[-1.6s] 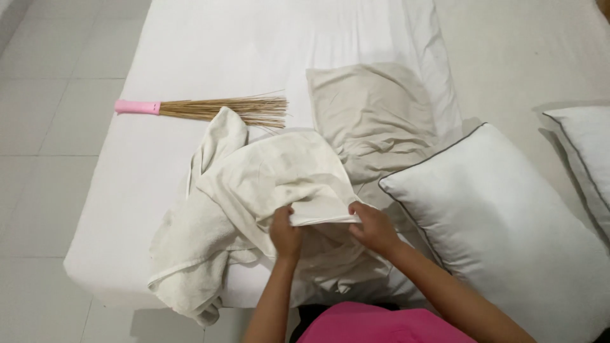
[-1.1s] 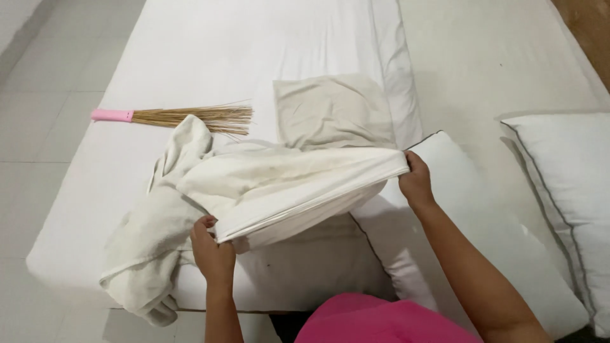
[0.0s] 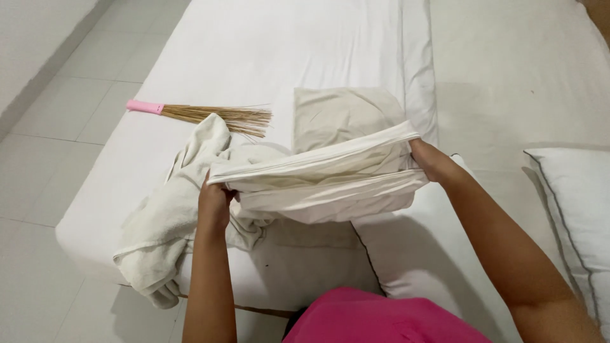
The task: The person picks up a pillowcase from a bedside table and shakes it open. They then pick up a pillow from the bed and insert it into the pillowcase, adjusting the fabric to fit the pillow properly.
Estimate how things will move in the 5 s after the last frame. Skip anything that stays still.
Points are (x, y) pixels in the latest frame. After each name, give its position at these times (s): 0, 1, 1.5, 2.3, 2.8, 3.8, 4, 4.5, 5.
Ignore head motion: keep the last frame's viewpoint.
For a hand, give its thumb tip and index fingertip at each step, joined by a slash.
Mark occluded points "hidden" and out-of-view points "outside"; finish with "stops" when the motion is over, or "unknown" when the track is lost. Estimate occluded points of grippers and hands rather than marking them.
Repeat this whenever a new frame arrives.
cream pillowcase: (322, 176) (335, 182) (348, 188) (335, 187) (309, 224) (343, 158) (372, 135) (389, 200) (388, 196)
left hand: (220, 171)/(231, 165) (231, 184)/(246, 183) (243, 180)/(265, 184) (248, 177)/(261, 174) (242, 216)/(258, 220) (261, 114)/(273, 110) (270, 143)/(275, 123) (301, 198)/(306, 176) (330, 211)/(324, 217)
right hand: (408, 128)/(393, 142) (433, 141)/(410, 143) (449, 133)/(420, 144) (437, 173)/(417, 184) (405, 199)/(389, 226) (444, 168)/(456, 161) (471, 179)/(493, 154) (490, 204)/(484, 197) (453, 217)/(457, 216)

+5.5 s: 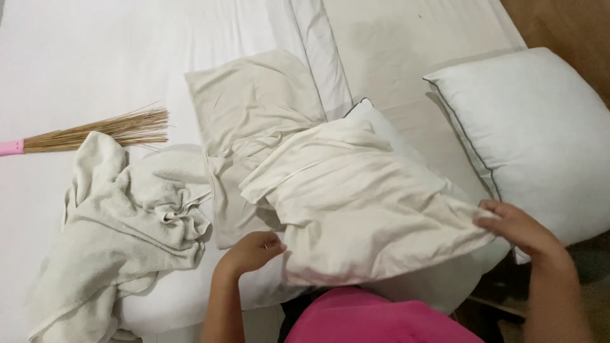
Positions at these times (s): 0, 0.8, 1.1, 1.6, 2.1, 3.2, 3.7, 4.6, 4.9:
cream pillowcase: (357, 210) (338, 187) (335, 190) (337, 191) (322, 183) (277, 56) (276, 114) (304, 140) (293, 155)
white pillow with dark piping: (410, 214) (410, 214) (410, 214) (410, 214) (410, 214) (410, 214) (410, 214) (410, 214) (359, 245)
left hand: (284, 245)/(279, 248) (324, 221)/(320, 222) (316, 220)/(312, 210) (335, 234)/(328, 212) (297, 205)/(292, 186) (222, 111)/(211, 90) (234, 160)/(234, 157) (282, 203)/(288, 209) (264, 227)/(273, 222)
right hand: (480, 221)/(482, 215) (366, 204)/(372, 189) (371, 206)/(378, 208) (375, 213)/(370, 180) (358, 194)/(362, 180) (371, 44)/(369, 37) (353, 104)/(351, 99) (370, 157)/(374, 147) (360, 168)/(365, 159)

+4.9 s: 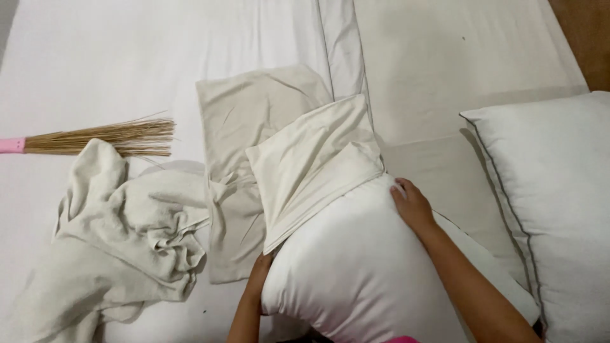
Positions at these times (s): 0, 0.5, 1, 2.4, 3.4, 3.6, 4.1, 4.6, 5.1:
cream pillowcase: (315, 167) (332, 163) (329, 225) (319, 192) (314, 216) (306, 207) (326, 227) (316, 219) (345, 181)
white pillow with dark piping: (376, 272) (427, 286) outside (435, 330) (442, 308) (437, 316) (437, 293) (416, 275) (479, 319)
left hand: (278, 242)/(286, 236) (320, 219)/(330, 212) (352, 283)/(343, 294) (285, 236)/(287, 232) (325, 278)/(316, 271) (324, 239)/(316, 237) (380, 268)/(372, 268) (358, 267)/(352, 252) (350, 236)/(347, 223)
right hand: (386, 191)/(392, 180) (358, 274)/(359, 249) (412, 273)/(410, 265) (320, 299)/(304, 274) (364, 284)/(377, 240) (352, 295)/(364, 250) (370, 267)/(369, 233) (394, 194)/(400, 205) (445, 242)/(435, 246)

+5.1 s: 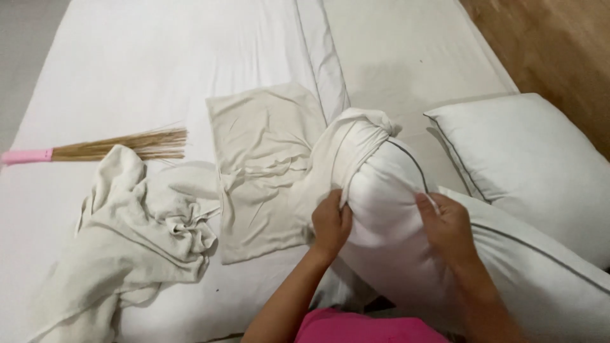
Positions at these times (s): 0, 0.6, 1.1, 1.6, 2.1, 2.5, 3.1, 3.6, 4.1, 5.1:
cream pillowcase: (338, 157) (297, 168) (295, 172) (314, 199) (322, 193) (291, 199) (295, 219) (289, 215) (304, 230) (293, 228)
white pillow with dark piping: (448, 243) (393, 262) (380, 261) (403, 247) (414, 249) (387, 268) (377, 272) (376, 295) (401, 293) (385, 277)
left hand: (345, 204)/(342, 193) (287, 212)/(291, 219) (285, 205)/(285, 208) (344, 240)/(339, 245) (355, 242)/(347, 249) (308, 204)/(293, 189) (364, 230)/(356, 228) (340, 232)/(323, 200) (375, 227)/(375, 225) (356, 271)/(331, 246)
right hand: (420, 196)/(414, 206) (332, 240)/(341, 234) (337, 265)/(315, 229) (336, 232)/(323, 205) (371, 210)/(363, 183) (340, 264)/(333, 227) (328, 266)/(320, 247) (358, 278)/(353, 244) (357, 288)/(348, 260) (349, 202)/(337, 197)

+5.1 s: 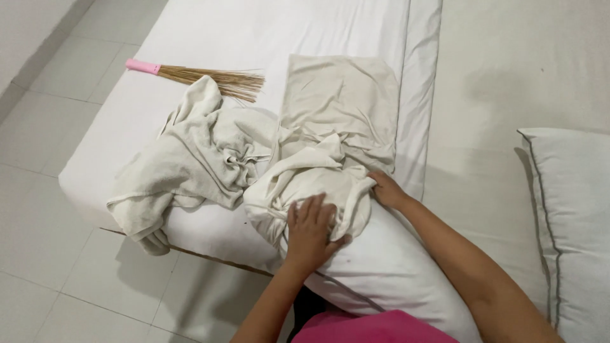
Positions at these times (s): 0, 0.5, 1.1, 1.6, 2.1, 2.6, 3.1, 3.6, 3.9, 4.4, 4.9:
cream pillowcase: (310, 191) (333, 184) (329, 178) (327, 177) (320, 170) (318, 170) (329, 172) (354, 147) (356, 146) (346, 171) (342, 179)
white pillow with dark piping: (381, 262) (384, 265) (357, 251) (349, 248) (351, 238) (365, 241) (398, 242) (409, 236) (410, 242) (410, 239) (412, 255)
left hand: (347, 238)/(331, 208) (317, 208)/(311, 198) (327, 174)/(321, 165) (293, 114)/(295, 122) (305, 188)/(295, 176) (305, 197)/(302, 194) (371, 229)/(370, 231) (351, 185)/(344, 175) (345, 175)/(343, 175) (375, 239)/(366, 229) (373, 225)/(361, 214)
right hand: (375, 188)/(365, 180) (410, 225)/(409, 211) (353, 223)/(345, 203) (348, 225)/(358, 221) (350, 214)/(354, 203) (323, 220)/(325, 187) (361, 181)/(365, 153) (385, 168)/(403, 139) (374, 197)/(378, 172) (375, 189)/(379, 175) (388, 182)/(390, 178)

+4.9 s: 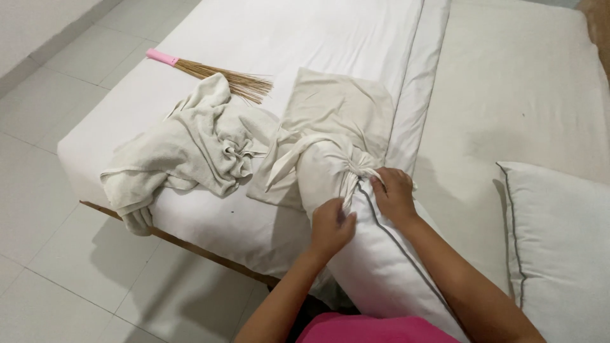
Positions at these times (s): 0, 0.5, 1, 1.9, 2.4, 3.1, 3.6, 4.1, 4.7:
cream pillowcase: (332, 170) (338, 176) (368, 164) (352, 169) (355, 176) (287, 162) (282, 161) (292, 174) (291, 170)
white pillow with dark piping: (386, 248) (388, 254) (426, 258) (440, 222) (436, 228) (384, 243) (365, 236) (372, 242) (363, 251)
left hand: (354, 215)/(345, 205) (348, 213)/(344, 212) (369, 219)/(364, 213) (336, 225)/(331, 218) (359, 234)/(351, 235) (307, 177)/(301, 168) (296, 175)/(298, 182) (324, 220)/(320, 232) (308, 195)/(303, 204)
right hand: (372, 178)/(375, 175) (353, 260)/(363, 215) (405, 222)/(435, 186) (373, 248)/(388, 221) (386, 245)/(383, 233) (398, 211)/(389, 195) (320, 211)/(315, 179) (331, 207)/(322, 197) (327, 225)/(321, 198)

